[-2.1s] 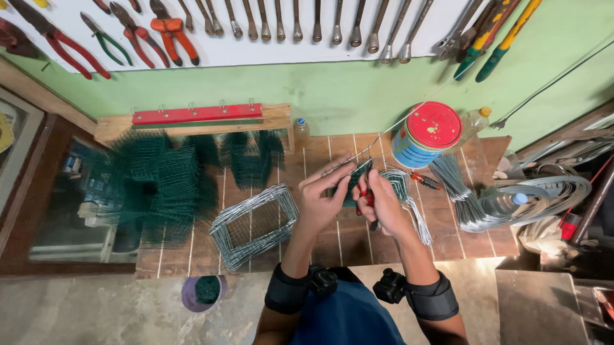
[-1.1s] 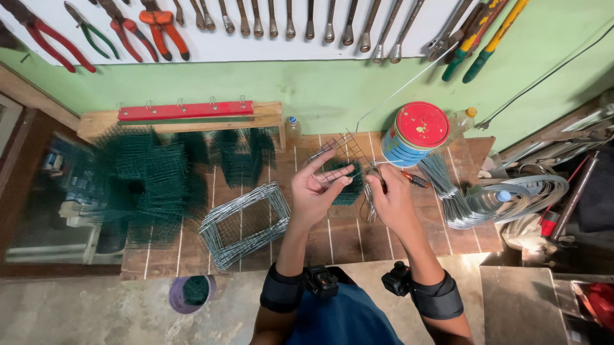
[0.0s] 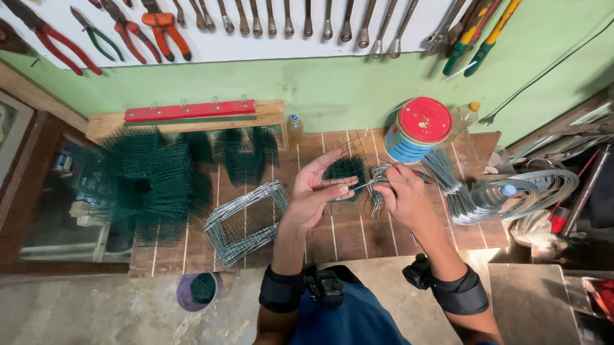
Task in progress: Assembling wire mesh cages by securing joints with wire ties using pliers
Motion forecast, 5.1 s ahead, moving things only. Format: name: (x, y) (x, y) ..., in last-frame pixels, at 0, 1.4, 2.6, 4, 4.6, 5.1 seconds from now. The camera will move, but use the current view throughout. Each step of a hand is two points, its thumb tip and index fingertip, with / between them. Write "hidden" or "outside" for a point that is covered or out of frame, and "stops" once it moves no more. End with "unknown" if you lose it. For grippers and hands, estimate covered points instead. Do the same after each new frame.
red and black handled pliers: (389, 185) (405, 160) (443, 159) (460, 153) (457, 154) (461, 149)
wire mesh panel with bent wire frame: (351, 165) (376, 171) (409, 151) (421, 149) (419, 146) (424, 143)
left hand: (344, 187)/(340, 151) (356, 193)/(362, 159) (400, 163)/(387, 130) (418, 163)/(408, 152) (414, 163)/(410, 147) (408, 159)/(411, 160)
right hand: (376, 187)/(387, 181) (387, 181)/(396, 169) (428, 149)/(426, 153) (451, 141)/(448, 131) (452, 140)/(444, 130) (457, 137)/(449, 142)

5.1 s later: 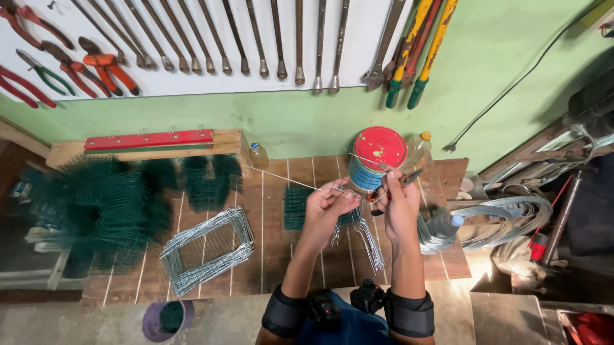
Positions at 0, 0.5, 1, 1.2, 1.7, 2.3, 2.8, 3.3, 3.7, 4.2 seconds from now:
red and black handled pliers: (397, 184) (397, 192) (397, 192) (391, 193) (367, 192) (343, 191) (344, 196) (353, 194) (355, 199) (374, 195)
wire mesh panel with bent wire frame: (363, 178) (365, 183) (367, 184) (364, 186) (337, 180) (312, 177) (309, 182) (317, 182) (322, 184) (341, 181)
left hand: (347, 194)/(351, 195) (352, 196)/(344, 186) (353, 196)/(342, 190) (348, 196)/(336, 192) (320, 192)/(308, 189) (302, 192)/(290, 181) (296, 201)/(289, 187) (308, 204)/(300, 187) (315, 204)/(305, 188) (334, 200)/(323, 182)
right hand: (392, 173)/(386, 178) (399, 177)/(392, 179) (400, 177)/(393, 178) (394, 176)/(389, 177) (368, 175)/(365, 177) (344, 179)/(340, 172) (338, 187)/(337, 179) (346, 179)/(344, 172) (355, 181)/(348, 177) (373, 179)/(365, 174)

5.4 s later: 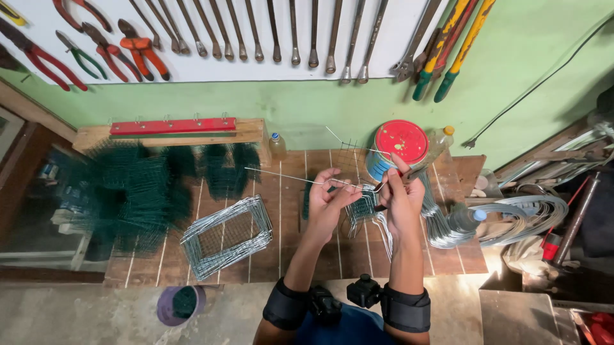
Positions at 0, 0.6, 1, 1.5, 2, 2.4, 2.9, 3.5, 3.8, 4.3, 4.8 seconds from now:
red and black handled pliers: (397, 181) (389, 180) (393, 177) (394, 178) (395, 175) (395, 175) (387, 181) (376, 187) (376, 191) (381, 196) (382, 199)
wire mesh panel with bent wire frame: (357, 168) (349, 161) (354, 161) (356, 164) (356, 162) (356, 161) (347, 155) (342, 151) (344, 155) (351, 157) (348, 161)
left hand: (349, 188)/(339, 169) (344, 185)/(333, 167) (344, 182)/(334, 164) (346, 183)/(340, 168) (345, 180)/(342, 180) (343, 180)/(340, 178) (335, 175)/(331, 175) (332, 174)/(322, 160) (335, 177)/(324, 162) (342, 180)/(333, 165) (339, 184)/(333, 170)
right hand: (392, 172)/(393, 155) (385, 169)/(385, 150) (382, 168)/(386, 147) (388, 165)/(386, 165) (389, 163)/(387, 163) (389, 161)/(385, 160) (366, 175)/(372, 159) (354, 183)/(360, 169) (354, 189)/(360, 174) (361, 195)/(365, 178) (363, 196)/(366, 182)

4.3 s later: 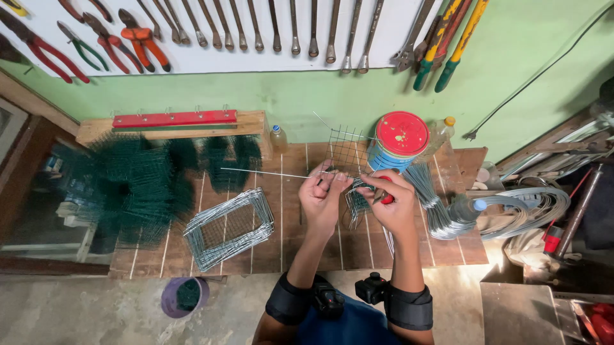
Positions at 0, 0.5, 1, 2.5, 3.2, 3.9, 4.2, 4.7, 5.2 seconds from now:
red and black handled pliers: (380, 194) (381, 196) (386, 201) (368, 192) (364, 189) (366, 192) (368, 191) (384, 196) (390, 190)
wire mesh panel with bent wire frame: (350, 154) (347, 158) (350, 165) (340, 161) (338, 159) (336, 157) (334, 152) (342, 157) (346, 155)
right hand: (360, 192)/(364, 175) (362, 193)/(364, 179) (371, 198)/(366, 185) (353, 188)/(356, 185) (351, 184)/(358, 190) (355, 182)/(358, 185) (356, 183)/(355, 179) (372, 193)/(366, 177) (374, 193)/(366, 179)

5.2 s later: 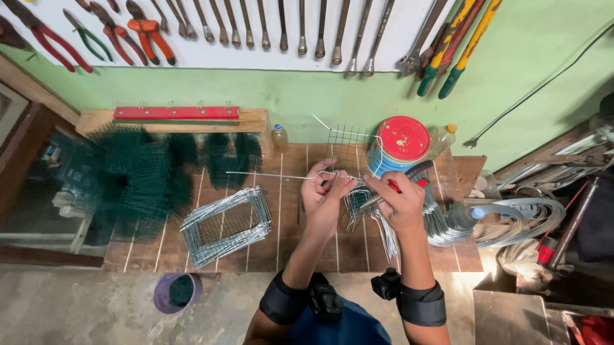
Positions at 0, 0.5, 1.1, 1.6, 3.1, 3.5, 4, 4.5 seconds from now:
red and black handled pliers: (391, 189) (388, 190) (378, 192) (379, 188) (368, 193) (367, 193) (375, 188) (391, 166)
left hand: (344, 174)/(335, 159) (340, 174)/(332, 159) (342, 173)/(334, 160) (340, 175)/(332, 163) (351, 176)/(339, 167) stops
right hand: (376, 191)/(368, 177) (369, 189)/(368, 178) (363, 178)/(366, 183) (361, 178)/(364, 183) (365, 183)/(361, 185) (362, 182)/(355, 184) (363, 184)/(368, 184) (364, 184)/(378, 172)

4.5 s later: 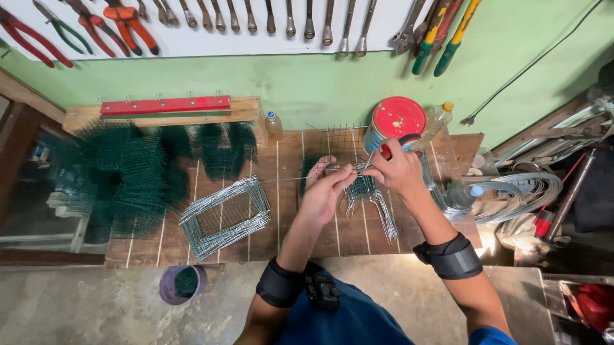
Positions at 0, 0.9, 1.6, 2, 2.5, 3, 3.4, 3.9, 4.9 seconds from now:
red and black handled pliers: (388, 151) (362, 199) (368, 192) (373, 183) (377, 182) (394, 168) (410, 175) (405, 178) (381, 184)
wire mesh panel with bent wire frame: (342, 149) (355, 165) (344, 157) (339, 148) (340, 149) (352, 150) (360, 155) (368, 161) (346, 167)
left hand: (345, 168)/(335, 159) (359, 172)/(348, 168) (358, 173)/(342, 173) (352, 173)/(338, 169) (353, 175)/(340, 168) (357, 176)/(345, 169) (361, 183)/(351, 166) (349, 178)/(339, 158) (333, 178)/(329, 159)
right hand: (361, 172)/(375, 159) (374, 173)/(356, 197) (369, 178)/(361, 199) (365, 175)/(368, 179) (367, 177)/(371, 175) (369, 178)/(384, 171) (411, 175)/(409, 166) (397, 167)/(390, 176) (360, 182)/(364, 179)

